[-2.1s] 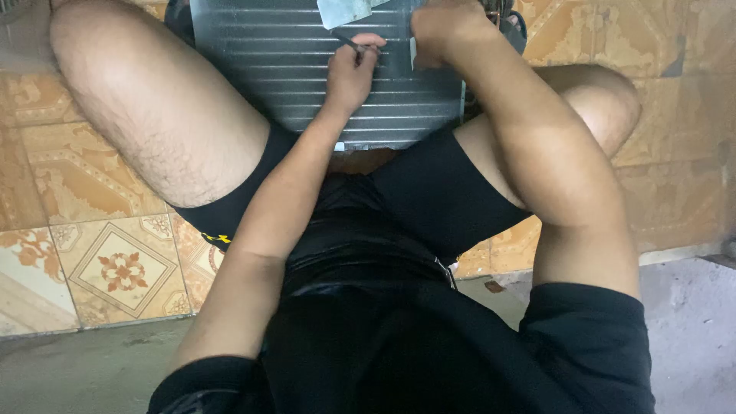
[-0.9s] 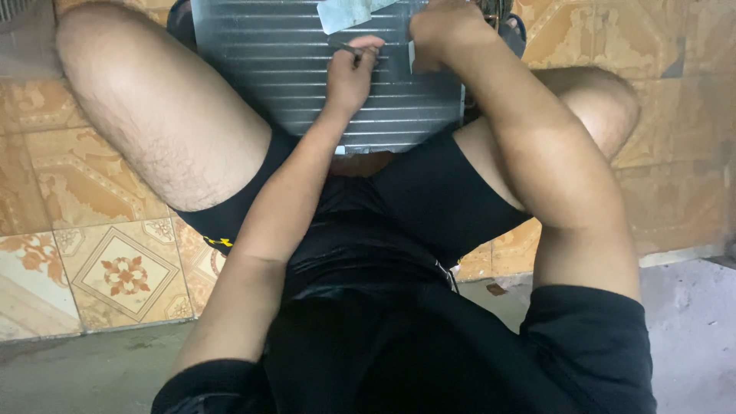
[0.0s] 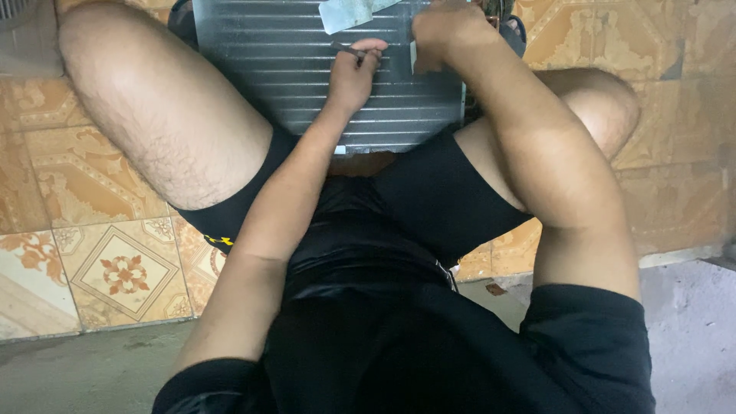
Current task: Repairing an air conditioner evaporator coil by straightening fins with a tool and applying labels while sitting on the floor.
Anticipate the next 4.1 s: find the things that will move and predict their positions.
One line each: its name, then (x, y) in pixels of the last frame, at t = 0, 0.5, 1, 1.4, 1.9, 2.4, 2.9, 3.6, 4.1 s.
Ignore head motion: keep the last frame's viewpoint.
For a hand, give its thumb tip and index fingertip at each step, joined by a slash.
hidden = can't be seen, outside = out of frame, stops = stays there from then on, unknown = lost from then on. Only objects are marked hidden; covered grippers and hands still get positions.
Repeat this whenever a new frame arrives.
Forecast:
dark metal tweezers: (352, 52) (353, 53) (350, 53) (350, 52) (358, 54) (365, 54) (366, 61) stops
left hand: (374, 53)/(387, 47) (374, 55)/(389, 49) (376, 55)/(389, 51) (376, 55)/(388, 53) (379, 60)/(392, 55) (385, 63)/(399, 62) (382, 74)/(397, 65) stops

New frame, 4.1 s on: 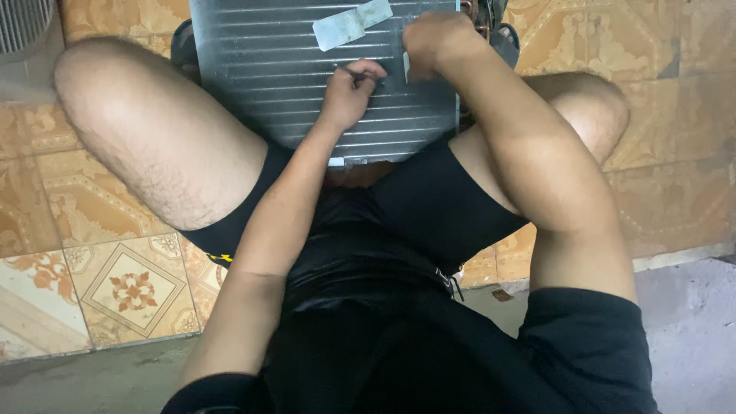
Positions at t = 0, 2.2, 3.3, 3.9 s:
dark metal tweezers: (354, 75) (339, 57) (346, 64) (346, 62)
small pale metal scraper plate: (407, 67) (410, 52) stops
left hand: (371, 82)/(385, 77) (364, 59)/(368, 50) (366, 69)/(371, 58) (364, 68)/(369, 55)
right hand: (431, 70)/(432, 57) (427, 51)/(425, 35) (424, 65)/(418, 41) (424, 66)/(422, 45)

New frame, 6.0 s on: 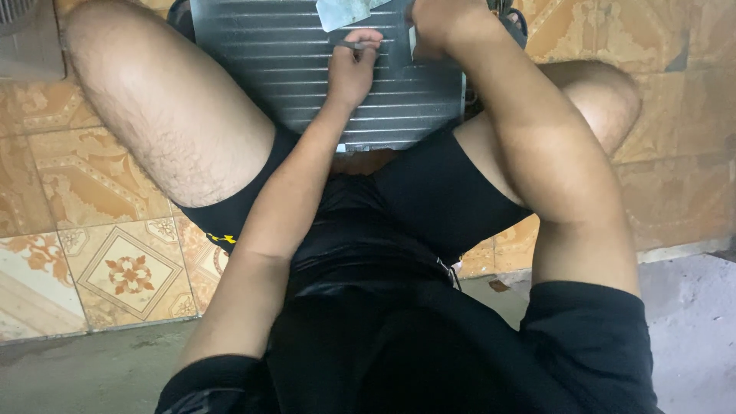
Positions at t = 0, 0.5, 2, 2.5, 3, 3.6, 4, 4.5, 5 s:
small pale metal scraper plate: (413, 43) (413, 42) (415, 43) (413, 42) (415, 43) (411, 44) (415, 48) (413, 49) (412, 58)
left hand: (372, 50)/(381, 39) (372, 50)/(384, 41) (377, 61)/(387, 51) (378, 60)/(393, 50) (376, 59)/(389, 51) (374, 52)/(389, 52) (371, 56)/(386, 56) stops

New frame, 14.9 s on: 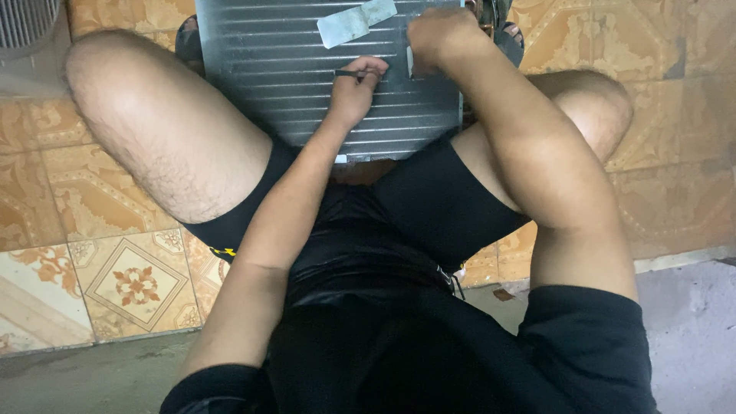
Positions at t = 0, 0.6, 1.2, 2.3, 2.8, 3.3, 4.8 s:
small pale metal scraper plate: (411, 62) (411, 62) (410, 66) (411, 66) (415, 69) (418, 63) (427, 53)
left hand: (374, 74)/(387, 68) (371, 70)/(385, 64) (374, 76)/(385, 69) (379, 75)/(392, 75) (381, 87)/(387, 84) (401, 97)/(408, 89) (389, 119)/(391, 107)
right hand: (434, 67)/(433, 50) (432, 67)/(435, 49) (436, 69)/(437, 56) (433, 69)/(438, 60) (431, 75)/(441, 61) (432, 75)/(414, 44) (439, 57)/(446, 39)

